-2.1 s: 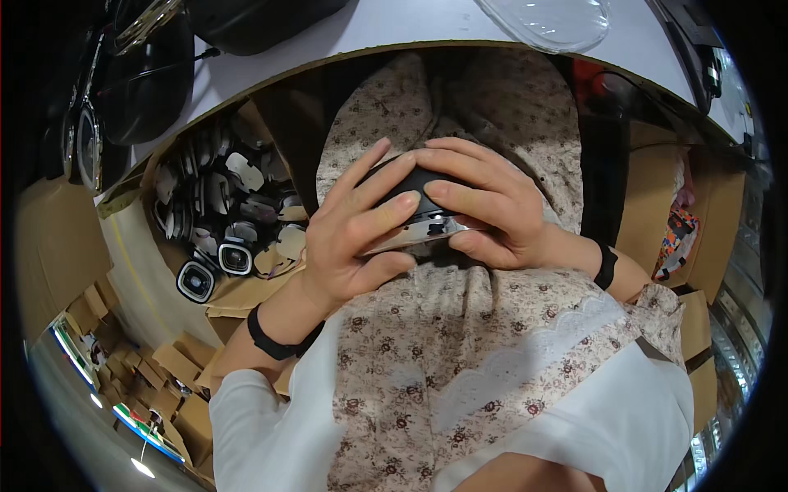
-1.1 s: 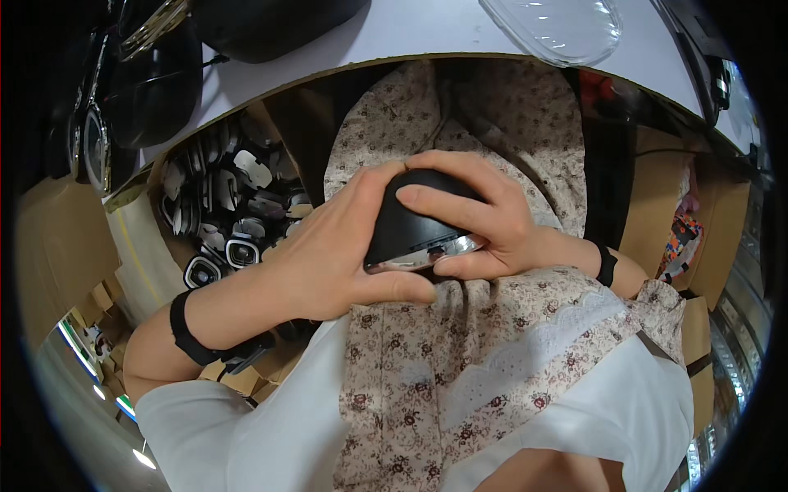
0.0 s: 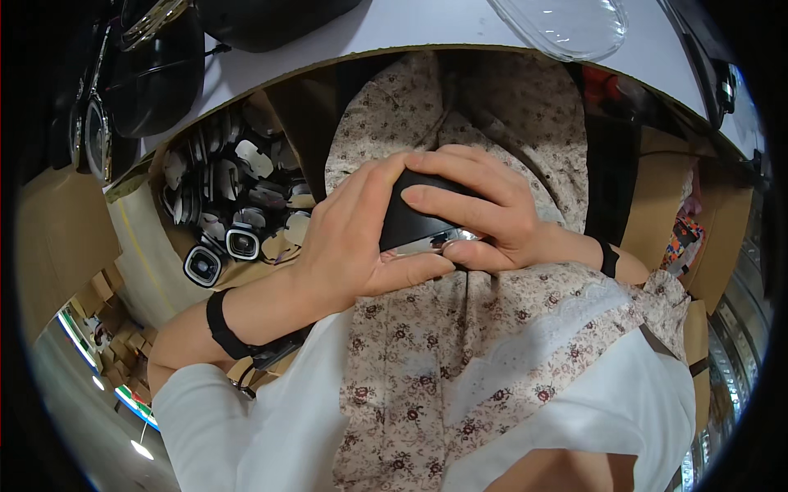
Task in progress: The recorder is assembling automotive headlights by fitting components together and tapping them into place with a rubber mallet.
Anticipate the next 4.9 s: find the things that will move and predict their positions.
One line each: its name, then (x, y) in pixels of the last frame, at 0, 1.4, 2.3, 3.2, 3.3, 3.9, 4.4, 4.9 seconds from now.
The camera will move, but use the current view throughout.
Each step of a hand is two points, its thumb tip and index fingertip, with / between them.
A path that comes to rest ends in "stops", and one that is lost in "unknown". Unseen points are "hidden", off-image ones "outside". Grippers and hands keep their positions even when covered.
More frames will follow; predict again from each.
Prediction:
black headlight with chrome rim: (425, 216) (439, 193) (407, 165) (416, 163) stops
left hand: (441, 270)/(412, 152) (448, 256)/(413, 141) (377, 156)/(365, 116) (377, 157)/(365, 121) (374, 157)/(364, 121) (370, 152)/(363, 119) (364, 157)/(359, 123) (365, 149)/(361, 117)
right hand: (438, 251)/(416, 195) (460, 244)/(452, 135) (533, 313)/(584, 313) (563, 315)/(627, 290) (558, 311)/(622, 287) (548, 288)/(618, 271) (552, 268)/(627, 255) (564, 257)/(642, 251)

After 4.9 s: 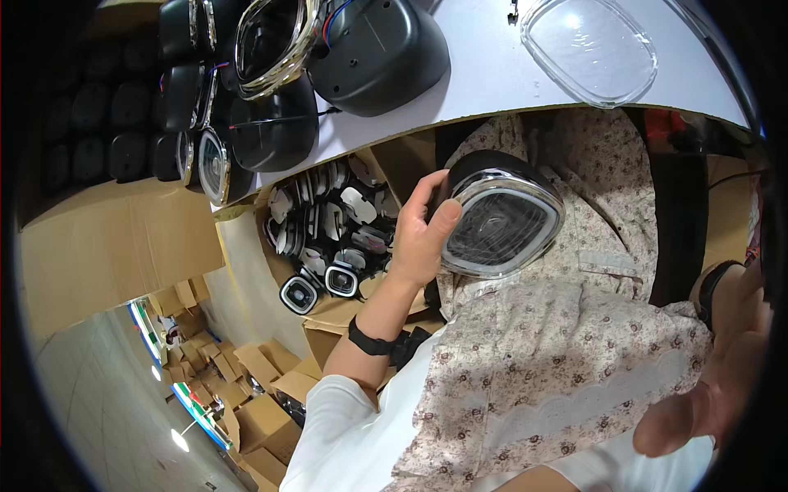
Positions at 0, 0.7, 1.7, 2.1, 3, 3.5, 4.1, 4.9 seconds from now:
black headlight with chrome rim: (497, 214) (479, 217) (490, 236) (496, 238) (496, 235) (463, 246) (483, 252) (481, 273)
left hand: (452, 203)/(450, 175) (419, 200)/(434, 177) (461, 274)/(451, 197) (456, 295)/(439, 180) (402, 209)/(470, 167) (399, 167)/(484, 167) (460, 208)/(499, 204) (478, 317)/(435, 240)
right hand: (602, 283)/(657, 265) (544, 294)/(553, 258) (499, 267)/(493, 187) (517, 303)/(514, 177) (530, 260)/(484, 169) (515, 306)/(478, 175) (503, 289)/(489, 190) (506, 311)/(500, 210)

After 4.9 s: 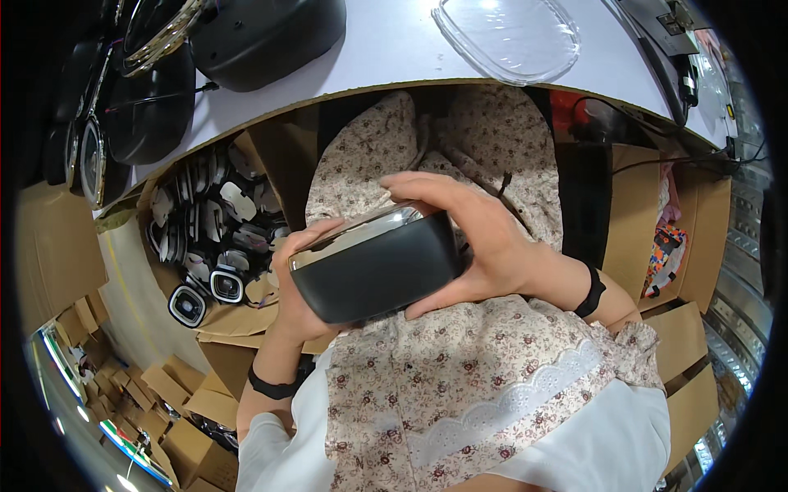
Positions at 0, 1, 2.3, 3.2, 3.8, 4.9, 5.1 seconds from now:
black headlight with chrome rim: (376, 264) (425, 63) outside outside outside outside (417, 28)
rubber mallet with yellow tip: (640, 43) (640, 43) outside outside hidden outside outside
clear plastic lens cover: (507, 33) (520, 17) outside stops
left hand: (376, 314)/(319, 231) (430, 160)/outside (447, 51)/outside (451, 26)/outside (453, 20)/outside (421, 57)/outside (414, 116)/outside
right hand: (409, 306)/(397, 191) (517, 91)/(511, 30) (690, 56)/(685, 72) unknown

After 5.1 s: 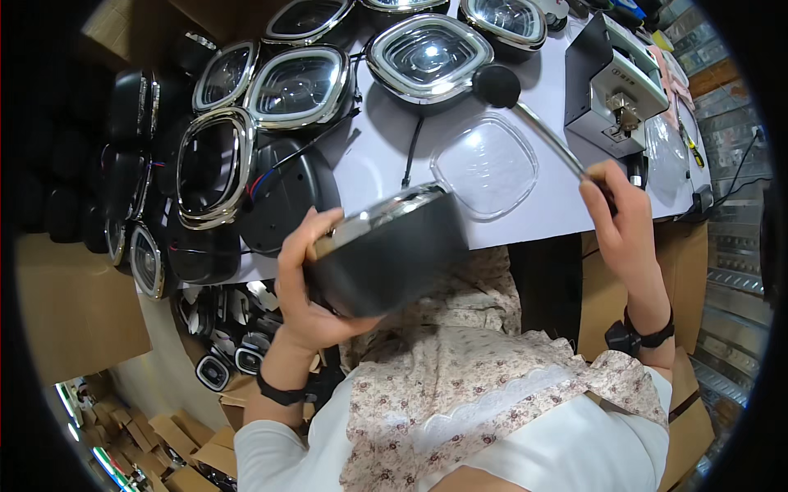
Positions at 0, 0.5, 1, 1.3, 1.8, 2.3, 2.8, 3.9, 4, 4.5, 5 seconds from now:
black headlight with chrome rim: (385, 252) (379, 275) (393, 300) (390, 300) (384, 303) (383, 289) (372, 245) (400, 251) (393, 246) (397, 243) (374, 241)
rubber mallet with yellow tip: (548, 135) (556, 142) (551, 156) (551, 156) (551, 156) (551, 156) (555, 130) (521, 202) (540, 178) (531, 185) (566, 131)
left hand: (387, 299)/(321, 219) (375, 335)/(320, 244) (391, 358)/(316, 234) (388, 360)/(328, 241) (368, 358)/(332, 247) (383, 340)/(342, 248) (383, 280)/(349, 202) (398, 272)/(376, 198) (397, 272)/(375, 198) (398, 269)/(378, 197) (376, 277)/(330, 207)
right hand: (583, 185)/(586, 184) (555, 180)/(570, 152) (435, 323)/(431, 245) (428, 333)/(421, 248) (428, 345)/(426, 253) (523, 231)/(527, 175) (588, 174)/(594, 169) (608, 235)/(616, 238) (613, 235)/(620, 237) (611, 230)/(623, 236) (598, 183)/(601, 185)

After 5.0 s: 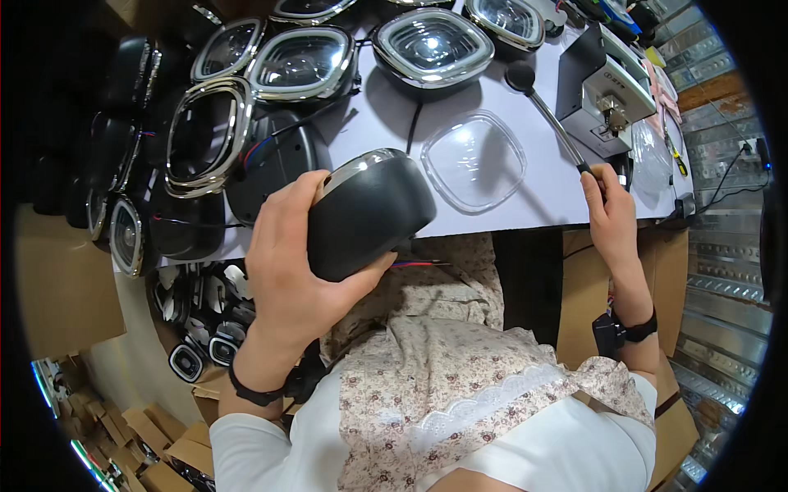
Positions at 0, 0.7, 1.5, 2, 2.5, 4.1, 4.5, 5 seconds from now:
black headlight with chrome rim: (367, 215) (384, 262) (374, 256) (367, 206) (379, 213) (381, 206) (391, 205) (374, 205)
rubber mallet with yellow tip: (557, 125) (564, 152) (547, 138) (576, 124) (519, 149) (531, 125) (511, 160) (555, 126)
left hand: (366, 256)/(327, 175) (349, 299)/(351, 220) (387, 298)/(361, 206) (379, 240)/(351, 157) (388, 242)/(359, 162) (386, 235)/(369, 155) (392, 232)/(374, 153) (380, 240)/(356, 162)
right hand: (584, 178)/(587, 181) (416, 326)/(420, 212) (539, 186)/(546, 147) (593, 177)/(593, 192) (597, 193)/(611, 201) (591, 201)/(623, 204) (578, 206)/(607, 207) (594, 182)/(603, 188)

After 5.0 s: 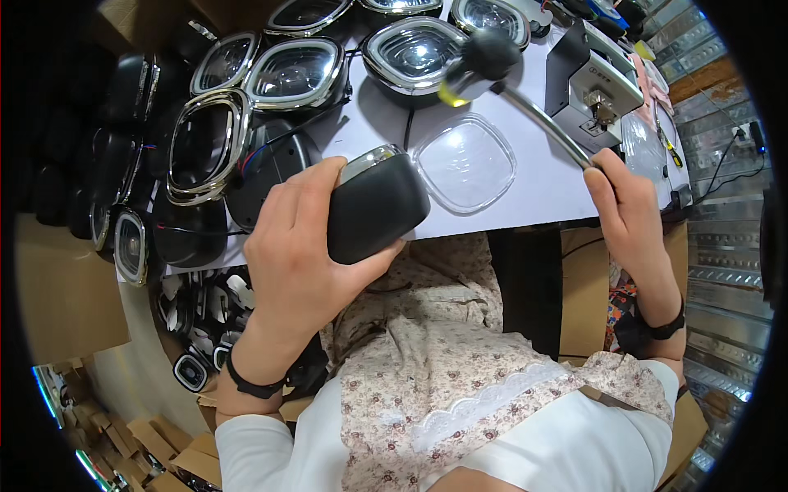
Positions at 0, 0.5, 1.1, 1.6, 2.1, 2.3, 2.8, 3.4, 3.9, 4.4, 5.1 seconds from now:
black headlight with chrome rim: (369, 204) (377, 204) (385, 193) (389, 192) (391, 196) (384, 192) (383, 193) (380, 191) (380, 190) (384, 239) (384, 341)
rubber mallet with yellow tip: (544, 123) (562, 141) (523, 130) (518, 135) (523, 152) (552, 102) (558, 116) (505, 127) (506, 140) (542, 126) (531, 177)
left hand: (377, 239)/(351, 163) (381, 237)/(354, 153) (396, 224)/(366, 148) (396, 222)/(370, 146) (395, 225)/(372, 150) (400, 227)/(370, 152) (389, 227)/(363, 154) (387, 224)/(362, 151) (382, 225)/(355, 150) (388, 279)/(353, 199) (386, 364)/(368, 312)
right hand: (585, 176)/(595, 182) (580, 191)/(578, 203) (594, 177)/(619, 186) (586, 174)/(609, 188) (579, 189)/(601, 195) (604, 170)/(619, 184) (604, 174)/(613, 186) (538, 185)/(561, 190) (544, 177)/(556, 179) (557, 157)/(564, 158) (397, 366)/(394, 299)

